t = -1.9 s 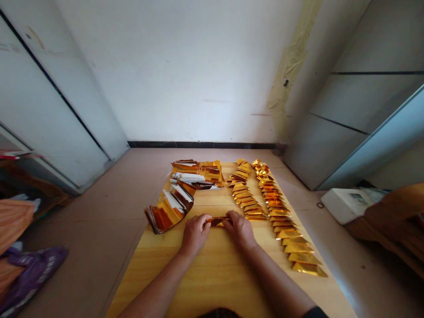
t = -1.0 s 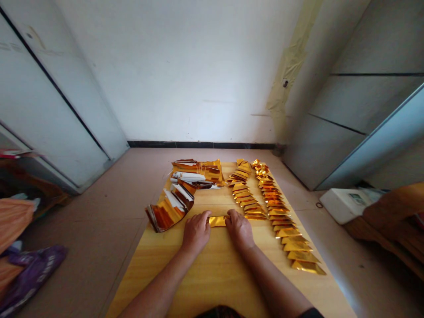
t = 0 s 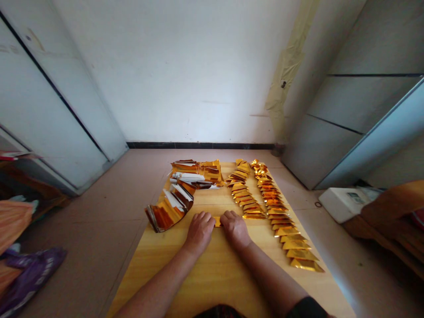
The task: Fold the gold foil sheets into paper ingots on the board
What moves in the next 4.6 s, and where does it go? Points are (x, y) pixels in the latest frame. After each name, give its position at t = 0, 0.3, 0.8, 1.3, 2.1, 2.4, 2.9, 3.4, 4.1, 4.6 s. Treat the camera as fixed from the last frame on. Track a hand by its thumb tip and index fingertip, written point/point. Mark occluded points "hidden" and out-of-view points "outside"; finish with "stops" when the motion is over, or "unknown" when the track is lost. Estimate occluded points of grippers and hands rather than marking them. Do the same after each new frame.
left hand: (212, 223)/(213, 228) (210, 228)/(213, 228) (208, 230)/(214, 230) (205, 231)/(214, 229) (202, 233)/(213, 227) (206, 230)/(213, 228) (207, 226)/(214, 220) (208, 225)/(213, 223) (210, 232)/(212, 234) (209, 228)/(210, 231)
right hand: (223, 222)/(221, 225) (225, 221)/(222, 222) (219, 223)/(222, 222) (231, 223)/(228, 225) (237, 225)/(230, 222) (229, 224)/(222, 218) (228, 224)/(222, 218) (230, 223)/(224, 223) (226, 231)/(224, 234) (230, 227)/(230, 232)

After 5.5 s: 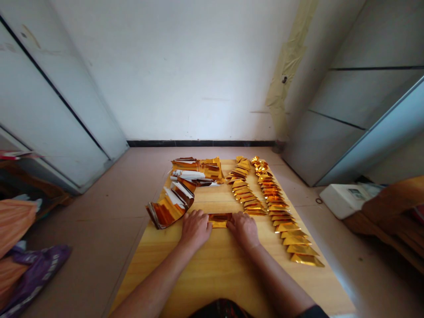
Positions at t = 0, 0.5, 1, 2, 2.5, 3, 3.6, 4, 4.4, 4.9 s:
left hand: (209, 221)/(206, 225) (214, 223)/(213, 227) (207, 233)/(215, 228) (205, 233)/(214, 229) (204, 236)/(214, 229) (201, 238)/(214, 228) (210, 230)/(213, 229) (211, 227)/(216, 222) (212, 232)/(214, 233) (210, 234)/(216, 229)
right hand: (231, 221)/(232, 223) (224, 224)/(220, 227) (224, 223)/(224, 223) (233, 223)/(230, 223) (238, 220)/(233, 220) (214, 221)/(214, 220) (231, 219)/(227, 209) (229, 218)/(226, 220) (229, 217)/(227, 220) (229, 222)/(223, 222)

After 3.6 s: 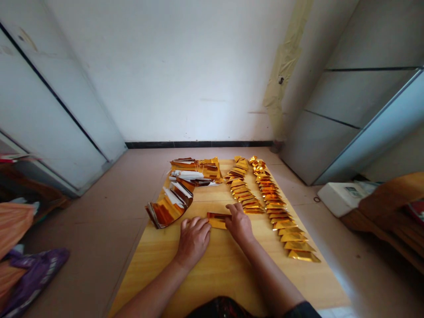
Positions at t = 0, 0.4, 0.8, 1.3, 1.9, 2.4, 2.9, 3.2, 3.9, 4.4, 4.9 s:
left hand: (209, 229)/(212, 228) (210, 226)/(215, 221) (211, 231)/(213, 232) (209, 233)/(216, 228) (200, 227)/(205, 220) (210, 237)/(215, 224) stops
right hand: (230, 218)/(226, 208) (228, 217)/(225, 219) (228, 216)/(226, 219) (228, 221)/(222, 221) (223, 224)/(222, 225) (219, 239)/(223, 228) (221, 235)/(223, 229) (225, 218)/(223, 208) (220, 212)/(220, 207) (216, 218)/(216, 219) (215, 219)/(216, 220)

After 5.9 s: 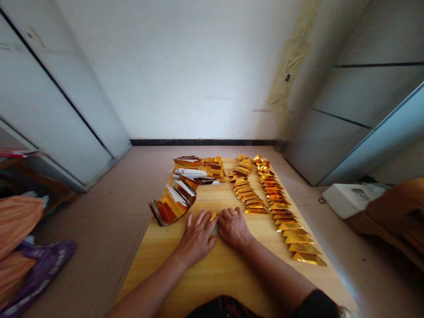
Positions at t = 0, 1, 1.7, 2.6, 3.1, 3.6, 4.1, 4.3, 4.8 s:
left hand: (213, 234)/(218, 218) (215, 233)/(220, 222) (214, 233)/(220, 223) (215, 230)/(218, 220) (214, 229)/(220, 223) (216, 226)/(222, 225) (215, 228)/(221, 226) (215, 232)/(221, 228) (215, 234)/(220, 231)
right hand: (219, 225)/(219, 220) (233, 229)/(231, 227) (225, 227)/(225, 223) (229, 226)/(229, 227) (225, 225)/(226, 228) (226, 232)/(225, 231) (229, 227)/(226, 228) (228, 226)/(225, 228) (228, 223)/(226, 224)

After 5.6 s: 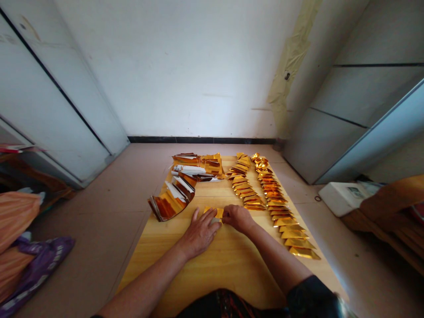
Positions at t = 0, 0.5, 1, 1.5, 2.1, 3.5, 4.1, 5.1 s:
left hand: (214, 231)/(221, 225) (213, 230)/(220, 227) (216, 230)/(221, 227) (220, 222)/(219, 222) (214, 225)/(223, 222) (216, 220)/(217, 219) (212, 223)/(216, 222) (209, 226)/(216, 223)

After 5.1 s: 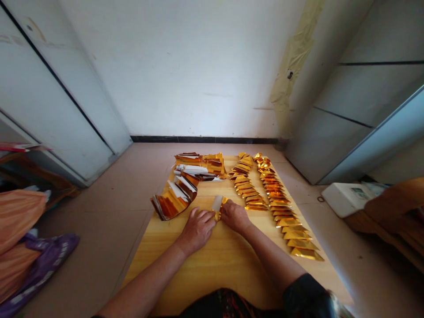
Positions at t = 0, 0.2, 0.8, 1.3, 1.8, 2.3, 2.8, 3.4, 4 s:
left hand: (211, 225)/(218, 223) (210, 225)/(218, 222) (209, 225)/(220, 220) (210, 226)/(219, 221) (210, 226)/(220, 221) (214, 217)/(215, 218) (210, 215)/(210, 219) (213, 220)/(212, 220) (215, 220)/(214, 220)
right hand: (222, 211)/(223, 213) (222, 211)/(223, 213) (222, 211)/(223, 213) (225, 211)/(223, 214) (224, 216)/(224, 214) (223, 215)/(223, 217) (223, 222)/(222, 224) (226, 222)/(227, 225) (225, 223)/(226, 223)

